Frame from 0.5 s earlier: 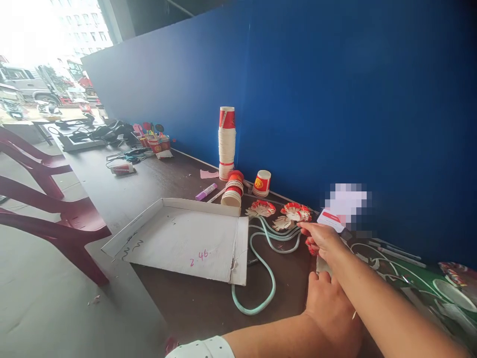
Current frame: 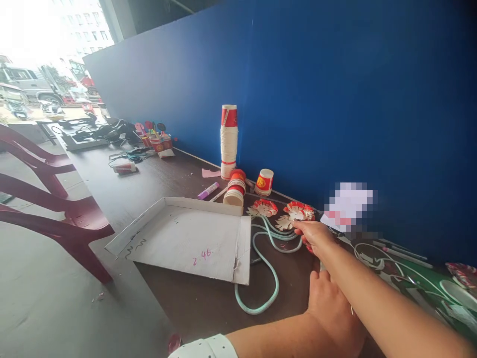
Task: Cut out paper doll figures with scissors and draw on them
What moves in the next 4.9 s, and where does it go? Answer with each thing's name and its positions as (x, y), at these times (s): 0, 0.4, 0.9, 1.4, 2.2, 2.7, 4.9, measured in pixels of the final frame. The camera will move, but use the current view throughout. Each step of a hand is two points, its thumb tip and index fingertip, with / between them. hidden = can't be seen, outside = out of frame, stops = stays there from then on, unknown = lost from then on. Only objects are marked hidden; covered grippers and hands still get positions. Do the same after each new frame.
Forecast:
paper doll with red headdress: (296, 213) (298, 212) (299, 215) (302, 212) (308, 206) (308, 207) hidden
left hand: (371, 315)/(360, 269) (372, 316)/(363, 266) (369, 316)/(361, 273) (367, 318)/(358, 282) (360, 321)/(353, 286) (359, 320)/(353, 286) (369, 307)/(357, 285)

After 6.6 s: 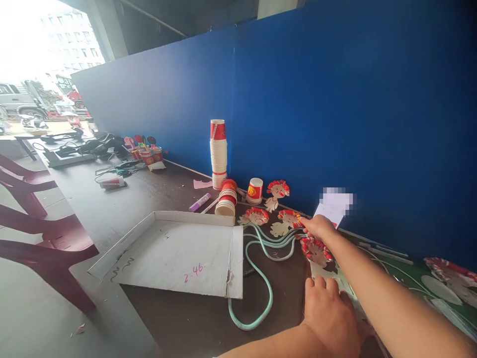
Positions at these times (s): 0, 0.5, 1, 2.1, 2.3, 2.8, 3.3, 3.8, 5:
paper doll with red and yellow headdress: (288, 221) (284, 220) (292, 208) (301, 198) stops
white marker with green end: hidden hidden hidden hidden hidden (361, 295) (365, 302) (371, 297) (413, 296)
left hand: (374, 328)/(341, 304) (362, 335)/(344, 308) (371, 326)/(342, 306) (370, 327)/(342, 307) (369, 326)/(342, 306) (379, 326)/(346, 305) (340, 296)/(336, 293) (333, 303)/(332, 300) (349, 288)/(343, 294)
right hand: (299, 219)/(303, 229) (294, 221)/(297, 221) (305, 207)/(304, 212) (310, 196)/(315, 195) (311, 196)/(317, 193) (337, 210)/(336, 207) (392, 300)/(385, 303) (366, 290)/(378, 325) (403, 282)/(402, 303)

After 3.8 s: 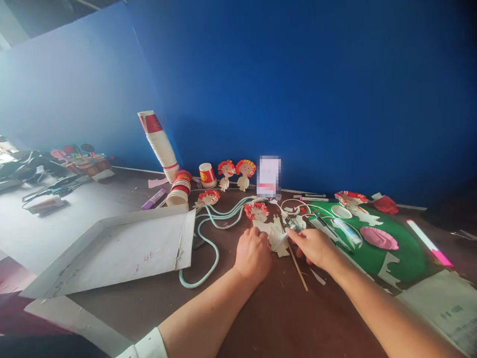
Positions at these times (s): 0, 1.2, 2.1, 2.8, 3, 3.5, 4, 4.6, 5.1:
white marker with green end: (291, 232) (307, 220) (325, 243) (314, 247) (315, 248) (313, 254) (311, 254) (308, 253) (305, 251)
white paper doll body cutout: (277, 238) (279, 236) (272, 223) (276, 220) (266, 216) (274, 214) stops
left hand: (265, 245)/(267, 244) (273, 230)/(270, 236) (270, 224)/(264, 227) (283, 233)/(279, 240) (277, 229)/(275, 233) stops
right hand: (287, 228)/(296, 249) (300, 213)/(303, 228) (303, 228)/(303, 224) (287, 233)/(293, 230) (292, 233)/(292, 227) (290, 244)/(286, 231) (288, 244)/(286, 234) (285, 244)/(283, 235) (284, 242)/(282, 234)

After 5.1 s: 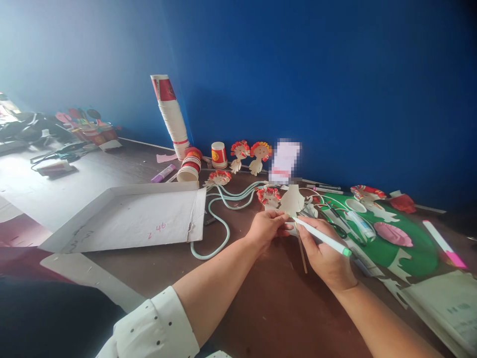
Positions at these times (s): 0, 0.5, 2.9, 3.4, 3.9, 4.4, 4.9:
white marker with green end: (323, 237) (321, 237) (279, 243) stops
white paper doll body cutout: (292, 201) (292, 201) (280, 188) (272, 188) (277, 194) (279, 193) (282, 194)
black-handled scissors: hidden hidden (321, 228) (345, 226) (326, 209) (328, 206) (340, 226)
left hand: (291, 214)/(289, 217) (290, 214)/(289, 217) (276, 201)/(275, 205) (271, 200)/(271, 204) (275, 205)/(276, 209) (277, 205)/(278, 209) (283, 205)/(284, 209)
right hand: (300, 227)/(298, 218) (300, 226)/(297, 218) (324, 234)/(327, 227) (348, 229)/(355, 227) (321, 210)/(325, 205) (320, 204)/(323, 202) (348, 234)/(351, 229)

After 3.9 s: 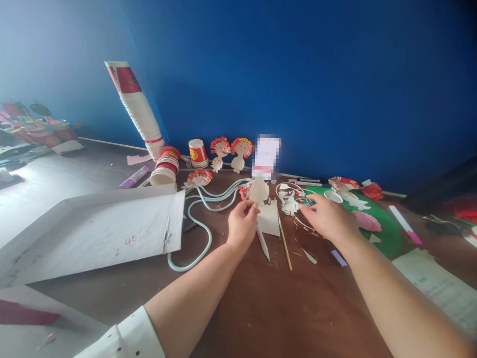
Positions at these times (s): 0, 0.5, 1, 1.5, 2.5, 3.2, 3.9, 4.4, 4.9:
white paper doll body cutout: (259, 192) (260, 192) (263, 192) (255, 191) (250, 187) (257, 192) (258, 192) stops
black-handled scissors: (307, 203) (308, 199) (320, 218) (323, 215) (284, 226) (282, 228) stops
left hand: (257, 204)/(258, 208) (259, 204)/(261, 208) (264, 204)/(266, 207) (264, 202)/(265, 208) (260, 197)/(261, 205) (264, 205)/(264, 211) (264, 205)/(263, 211) (267, 203)/(263, 209) (269, 205)/(265, 211)
right hand: (302, 204)/(306, 199) (301, 199)/(304, 196) (328, 226)/(330, 220) (332, 222)/(329, 213) (280, 229)/(274, 222) (278, 234)/(270, 223) stops

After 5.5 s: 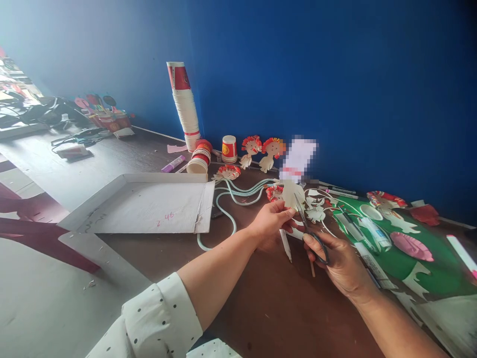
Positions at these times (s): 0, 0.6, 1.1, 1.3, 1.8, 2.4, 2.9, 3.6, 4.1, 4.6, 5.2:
white paper doll body cutout: (293, 195) (293, 195) (295, 198) (296, 198) (296, 198) (296, 199) (296, 199) (296, 200) (294, 199) (302, 205) (314, 210)
black-handled scissors: (310, 234) (310, 234) (310, 234) (311, 234) (310, 234) (311, 234) (311, 234) (311, 234) (309, 234) (337, 213) (341, 213)
left hand: (303, 208)/(297, 213) (303, 209)/(296, 214) (305, 211)/(297, 216) (306, 212)/(297, 217) (305, 213)/(298, 216) (303, 214)/(299, 217) (305, 215)/(300, 218) (303, 216)/(300, 219) (301, 213)/(297, 215) (304, 220)/(297, 224) (318, 233)/(303, 228)
right hand: (305, 237)/(296, 228) (304, 237)/(295, 229) (304, 237)/(296, 226) (305, 236)/(297, 225) (305, 238)/(296, 227) (304, 239)/(296, 227) (305, 237)/(296, 227) (306, 239)/(296, 228) (303, 240)/(295, 228) (319, 221)/(321, 210) (314, 220)/(329, 213)

